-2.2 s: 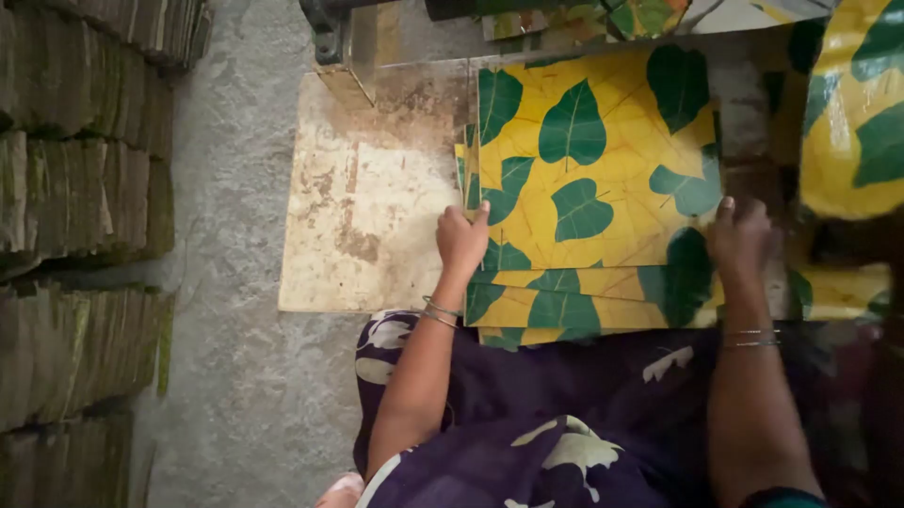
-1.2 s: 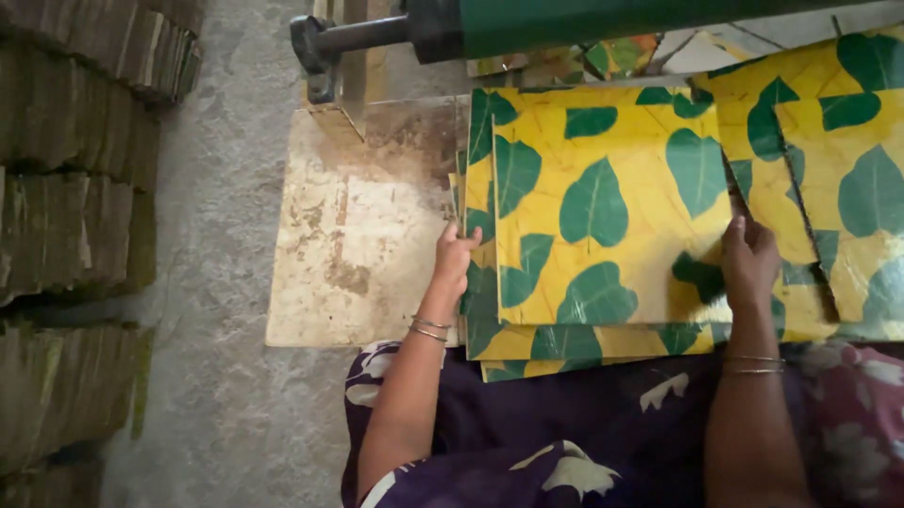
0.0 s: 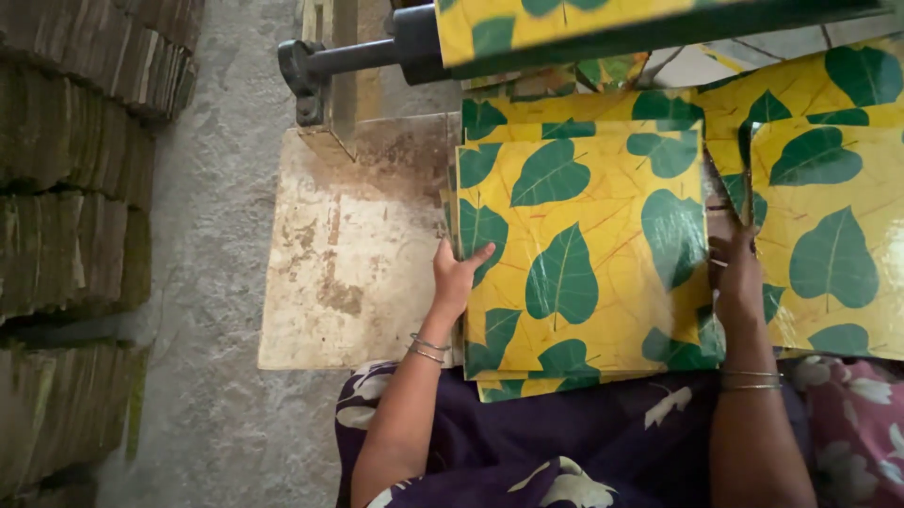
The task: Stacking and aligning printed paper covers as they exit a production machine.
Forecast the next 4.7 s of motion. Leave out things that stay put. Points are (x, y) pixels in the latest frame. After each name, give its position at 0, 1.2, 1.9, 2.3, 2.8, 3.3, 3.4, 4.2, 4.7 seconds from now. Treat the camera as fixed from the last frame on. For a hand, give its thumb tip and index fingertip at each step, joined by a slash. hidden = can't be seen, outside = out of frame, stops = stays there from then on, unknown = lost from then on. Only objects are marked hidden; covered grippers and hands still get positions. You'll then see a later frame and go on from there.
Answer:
stack of yellow leaf-print sheets: (582, 251) (515, 320) (574, 273) (583, 291) (575, 256) (583, 266) (584, 264) (573, 268) (579, 233)
left hand: (493, 246)/(477, 231) (428, 272)/(431, 257) (474, 247)/(467, 242) (424, 236)/(464, 229) (481, 248)/(472, 234) (434, 238)/(455, 228) (440, 240)/(448, 231) (448, 243)/(462, 232) (472, 258)/(459, 225)
right hand: (753, 226)/(708, 238) (699, 238)/(681, 227) (714, 264)/(711, 241) (701, 238)/(693, 220) (720, 214)/(684, 230) (759, 239)/(735, 219) (753, 215)/(706, 214) (741, 255)/(732, 238) (736, 247)/(705, 232)

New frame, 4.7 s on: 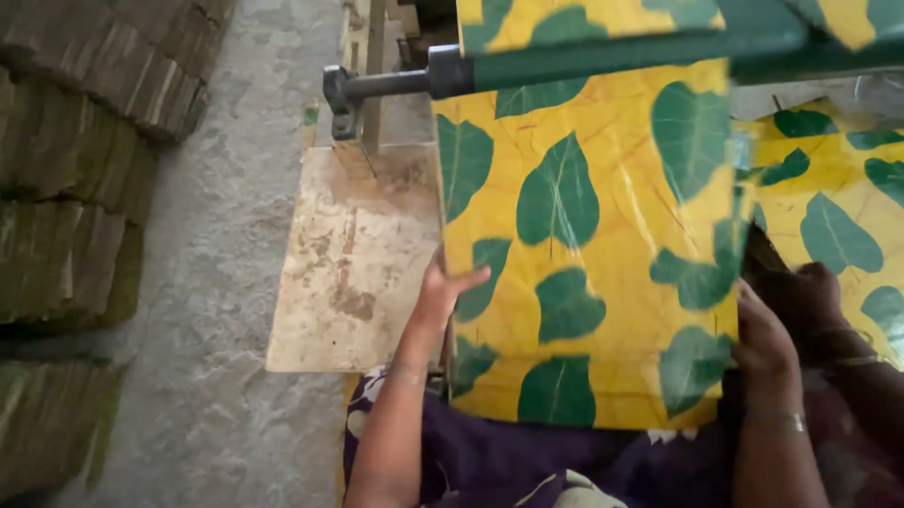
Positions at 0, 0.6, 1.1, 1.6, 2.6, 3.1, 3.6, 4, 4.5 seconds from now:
stack of yellow leaf-print sheets: (586, 261) (586, 302) (583, 307) (602, 292) (602, 289) (608, 295) (601, 296) (608, 293) (602, 297)
left hand: (487, 275)/(476, 244) (466, 346)/(447, 304) (506, 293)/(493, 281) (462, 262)/(469, 286) (486, 281)/(474, 281) (490, 288)/(485, 281) (485, 282)/(483, 273) (471, 261)/(474, 265) (446, 241)/(494, 255)
right hand: (731, 285)/(702, 270) (689, 349)/(696, 311) (661, 311)/(697, 303) (751, 310)/(751, 340) (770, 318)/(739, 338) (745, 314)/(745, 313) (779, 291)/(752, 291) (713, 321)/(706, 308) (770, 304)/(756, 294)

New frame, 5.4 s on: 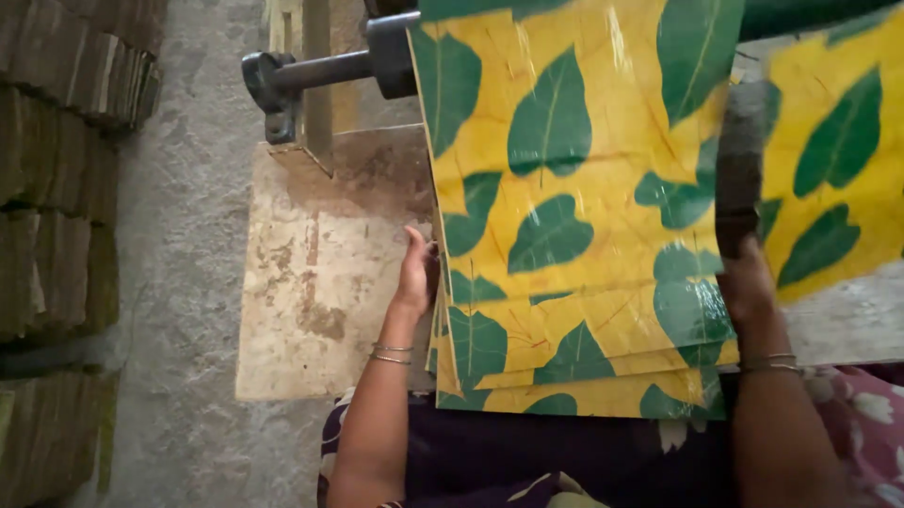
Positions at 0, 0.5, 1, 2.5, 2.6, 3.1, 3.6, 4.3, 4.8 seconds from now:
left hand: (412, 229)/(463, 237) (454, 246)/(457, 247) (414, 236)/(461, 242) (431, 241)/(454, 247) (422, 240)/(456, 248) (442, 264)/(451, 247) (438, 250)/(447, 248) (435, 254)/(454, 250) (418, 242)/(455, 243)
right hand: (728, 272)/(726, 258) (731, 238)/(706, 242) (750, 240)/(716, 227) (750, 256)/(728, 241) (750, 252)/(724, 232) (739, 252)/(697, 254) (736, 264)/(735, 244) (783, 243)/(763, 258) (772, 270)/(750, 275)

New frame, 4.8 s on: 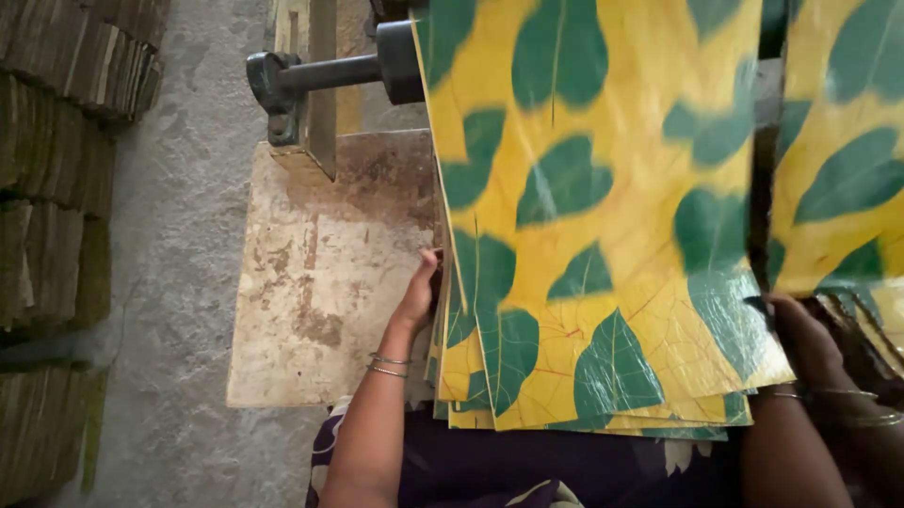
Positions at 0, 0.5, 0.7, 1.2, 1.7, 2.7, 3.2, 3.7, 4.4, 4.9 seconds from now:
stack of yellow leaf-print sheets: (593, 289) (598, 285) (596, 287) (596, 283) (592, 293) (593, 297) (575, 288) (296, 194) (373, 201) (375, 210)
left hand: (428, 248)/(464, 250) (443, 261)/(454, 265) (424, 249)/(464, 254) (435, 261)/(457, 249) (430, 251)/(454, 247) (414, 242)/(455, 246) (417, 247)/(441, 248) (37, 311)/outside (258, 353)/(226, 319) (260, 363)/(234, 320)
right hand: (782, 289)/(759, 293) (756, 273)/(739, 266) (731, 280)/(749, 255) (788, 300)/(794, 301) unknown

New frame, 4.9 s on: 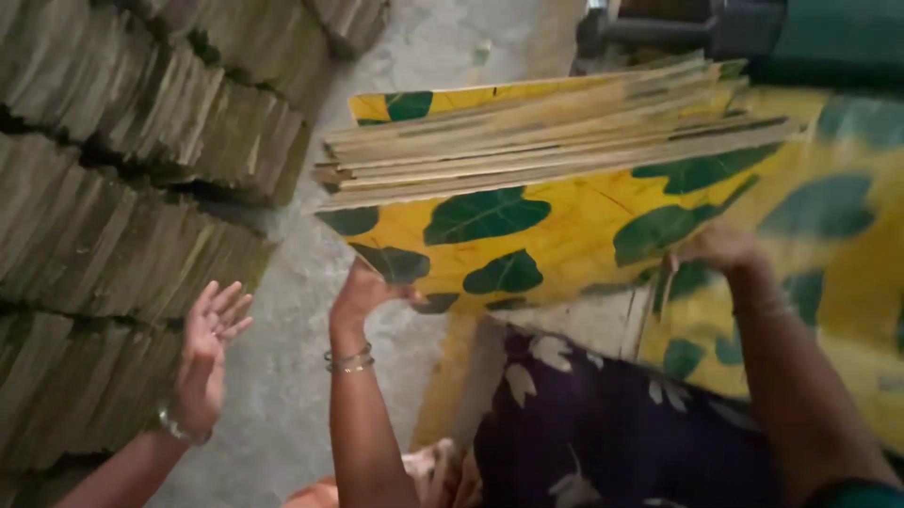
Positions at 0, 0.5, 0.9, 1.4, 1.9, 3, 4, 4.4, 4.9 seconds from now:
stack of yellow leaf-print sheets: (544, 198) (508, 204) (369, 169) (325, 221) hidden hidden hidden hidden hidden
stack of yellow leaf-print sheets: (791, 289) (791, 289) (791, 289) (791, 289) (791, 289) (726, 321) (709, 296) (725, 295) (712, 312)
left hand: (413, 290)/(402, 248) (423, 289)/(410, 267) (348, 314)/(346, 272) (455, 264)/(487, 237) (332, 288)/(376, 260) (561, 233)/(583, 280) (585, 224)/(616, 239) (590, 235)/(603, 247) (582, 234)/(607, 251)
right hand: (672, 255)/(668, 252) (625, 269)/(621, 211) (561, 235)/(551, 83) (450, 224)/(430, 20) unknown

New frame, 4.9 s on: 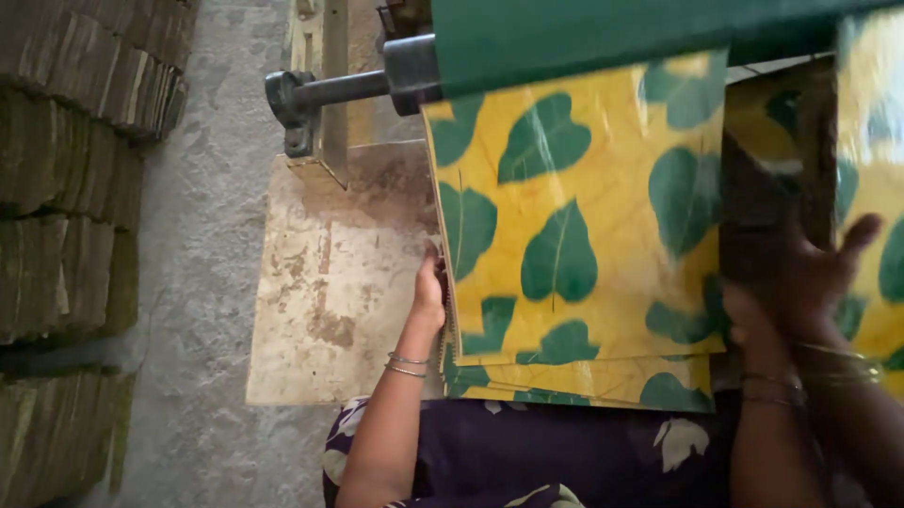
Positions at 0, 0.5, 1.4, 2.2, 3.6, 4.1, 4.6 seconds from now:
stack of yellow leaf-print sheets: (579, 275) (580, 283) (573, 269) (584, 270) (585, 299) (578, 286) (585, 305)
left hand: (433, 246)/(463, 253) (443, 251)/(460, 258) (438, 249)/(450, 245) (468, 263)/(463, 257) (426, 251)/(460, 243) (458, 262)/(460, 252) (443, 259)/(457, 255)
right hand: (705, 283)/(690, 281) (742, 263)/(690, 281) (702, 282)/(687, 289) (717, 286)/(714, 287) (717, 309)/(730, 306) (700, 284)/(691, 302) (734, 286)/(736, 297)

